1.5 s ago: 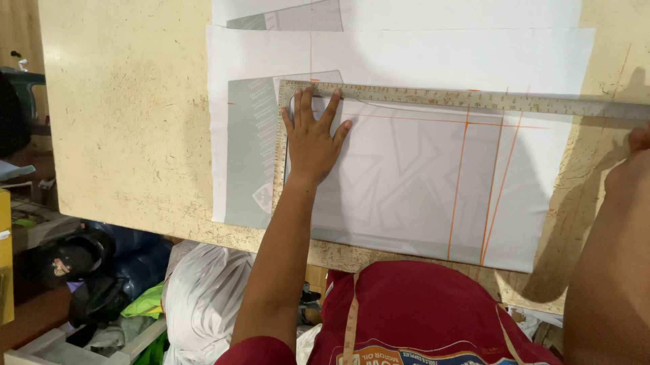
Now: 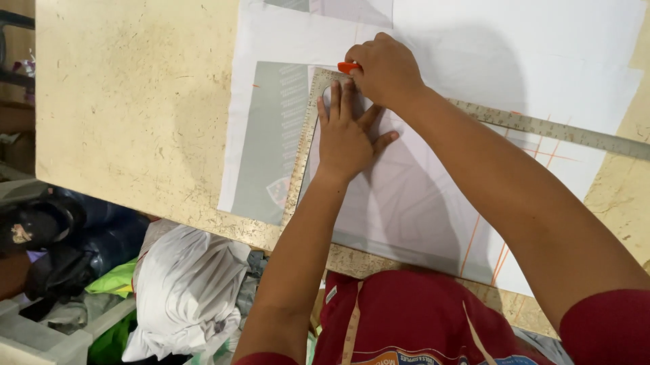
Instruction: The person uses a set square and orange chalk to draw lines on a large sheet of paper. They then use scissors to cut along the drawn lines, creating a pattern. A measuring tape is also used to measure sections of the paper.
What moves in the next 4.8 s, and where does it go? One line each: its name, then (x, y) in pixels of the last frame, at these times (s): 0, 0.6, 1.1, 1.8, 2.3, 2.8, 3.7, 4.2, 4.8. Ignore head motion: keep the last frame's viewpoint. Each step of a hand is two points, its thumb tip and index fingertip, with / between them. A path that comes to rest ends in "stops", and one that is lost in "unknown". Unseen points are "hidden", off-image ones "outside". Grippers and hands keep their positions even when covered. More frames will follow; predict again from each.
metal L-shaped set square: (472, 111) (456, 110) (482, 113) outside outside outside outside outside (334, 73)
orange tailor's chalk: (348, 67) outside outside (642, 193) (635, 206) (608, 156) outside outside (569, 35)
left hand: (397, 131)/(385, 95) (396, 129)/(378, 92) (354, 109)/(350, 81) outside/(316, 7) outside/(324, 3) outside outside (370, 5)/(377, 11) (164, 90)/(156, 107)
right hand: (355, 66)/(353, 64) outside outside (633, 200)/(638, 206) (640, 212)/(606, 212) (602, 160)/(611, 156) outside outside (579, 42)/(581, 29)

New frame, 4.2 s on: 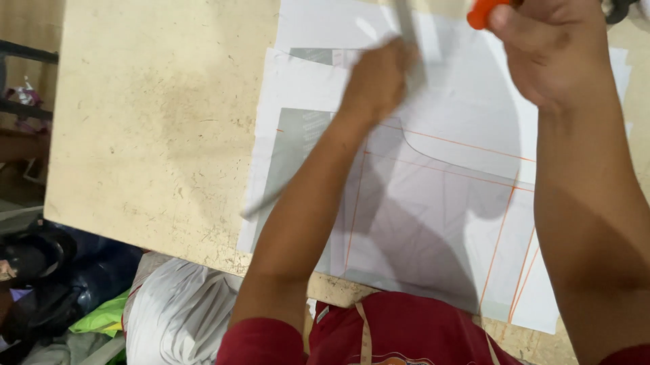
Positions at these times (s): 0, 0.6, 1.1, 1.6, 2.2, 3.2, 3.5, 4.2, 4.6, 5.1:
metal L-shaped set square: (404, 22) (366, 125) (348, 129) (344, 131) (334, 129) (346, 128) (348, 128) (95, 45) (114, 27) (125, 21)
orange tailor's chalk: (485, 11) (571, 96) (524, 111) (509, 112) (377, 114) (567, 100) (551, 98) (521, 174) (500, 228) (453, 221)
left hand: (403, 69)/(407, 73) (205, 140)/(195, 156) (314, 161)/(292, 139) (318, 166)/(293, 139) (321, 166)/(290, 138) (245, 151)/(248, 139) (241, 150)/(244, 135) (208, 84)/(217, 90) (240, 57)/(252, 57) (247, 54)/(256, 55)
right hand: (494, 11)/outside (580, 102)/(582, 92) (527, 117)/(523, 113) (508, 123)/(511, 119) (385, 113)/(382, 108) (569, 107)/(576, 101) (557, 104)/(559, 101) (648, 106)/(619, 126) (497, 237)/(498, 237) (452, 230)/(452, 226)

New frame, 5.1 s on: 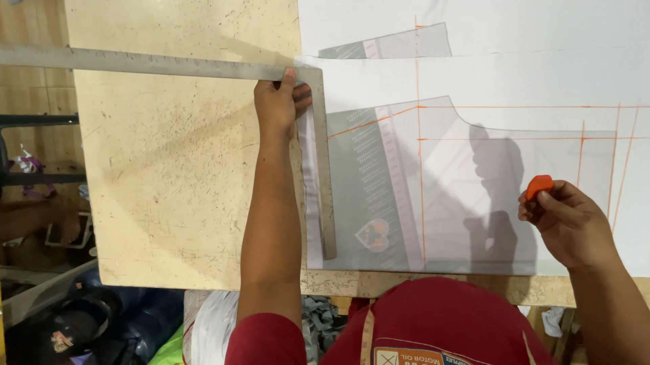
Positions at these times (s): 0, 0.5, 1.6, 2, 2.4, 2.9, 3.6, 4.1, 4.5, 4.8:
metal L-shaped set square: (162, 66) (178, 72) (175, 82) (377, 74) (320, 75) (377, 62) (371, 59) (361, 59) (387, 39) (362, 56)
orange tailor's chalk: (539, 187) (515, 181) (328, 74) (401, 22) outside outside (447, 9) (402, 32) (317, 75) (405, 28)
left hand: (289, 69)/(294, 67) (290, 75)/(297, 78) (288, 79)/(297, 87) (364, 122)/(348, 105) (100, 145)/(166, 120) (281, 129)/(287, 115) (343, 115)/(319, 95) stops
right hand: (540, 196)/(539, 192) (518, 191)/(517, 188) (340, 71)/(346, 78) (402, 22)/(397, 11) outside (485, 4)/(486, 1) (454, 19)/(454, 12) (401, 33)/(400, 32) (326, 68)/(322, 71) (428, 36)/(404, 40)

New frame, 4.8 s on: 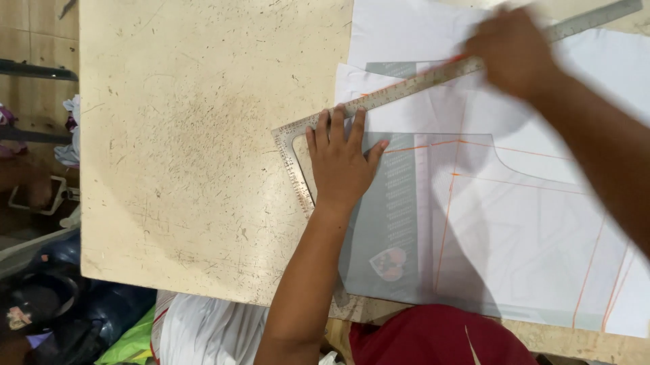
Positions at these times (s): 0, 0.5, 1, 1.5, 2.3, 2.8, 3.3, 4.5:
metal L-shaped set square: (414, 84) (417, 89) (519, 222) (637, 151) outside outside stops
orange tailor's chalk: (457, 59) (547, 160) outside (625, 321) outside outside outside (546, 147)
left hand: (385, 141)/(360, 112) (317, 129)/(310, 116) (358, 148)/(332, 162) (553, 175)/outside (476, 75)/(446, 25) (476, 208)/(445, 172) (556, 216)/(528, 181) (575, 199)/(546, 159)

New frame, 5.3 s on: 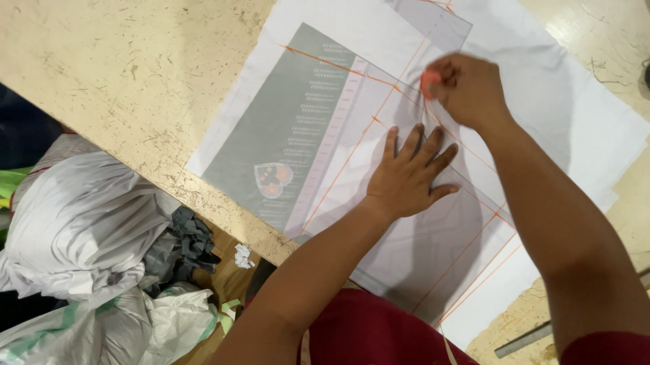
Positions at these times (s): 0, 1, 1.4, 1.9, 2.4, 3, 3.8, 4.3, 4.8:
orange tailor's chalk: (431, 83) (452, 16) (430, 50) (440, 46) (476, 142) (515, 250) (411, 140) (401, 80) (396, 126)
left hand: (458, 189)/(453, 144) (457, 187)/(452, 144) (456, 187)/(452, 144) (457, 185)/(453, 144) (457, 188)/(455, 146) (433, 192)/(425, 161) (447, 220)/(439, 179) stops
right hand: (432, 85)/(431, 74) (449, 14)/(465, 8) (429, 48)/(433, 38) (437, 39)/(444, 30) unknown

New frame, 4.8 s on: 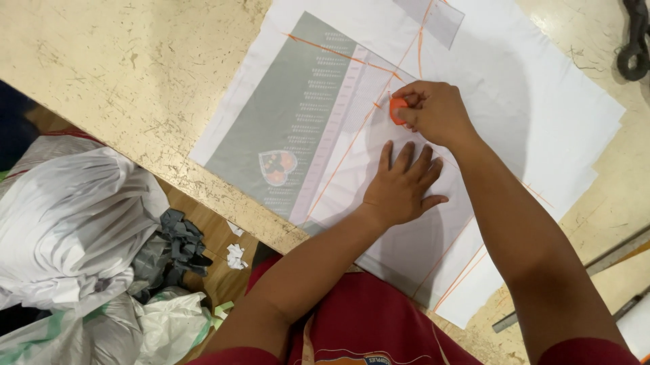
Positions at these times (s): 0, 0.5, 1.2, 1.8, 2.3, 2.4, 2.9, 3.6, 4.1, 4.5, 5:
orange tailor's chalk: (398, 109) (488, 89) (405, 117) (409, 122) (396, 83) (403, 67) (396, 80) (428, 52) (449, 1) outside (540, 270)
right hand: (396, 109)/(395, 100) (490, 86)/(501, 84) (406, 118)/(411, 113) (411, 126)/(406, 113) (398, 82)/(402, 74) (407, 65)/(416, 60) (399, 74)/(400, 66) (426, 51)/(426, 45) outside outside (556, 266)/(559, 272)

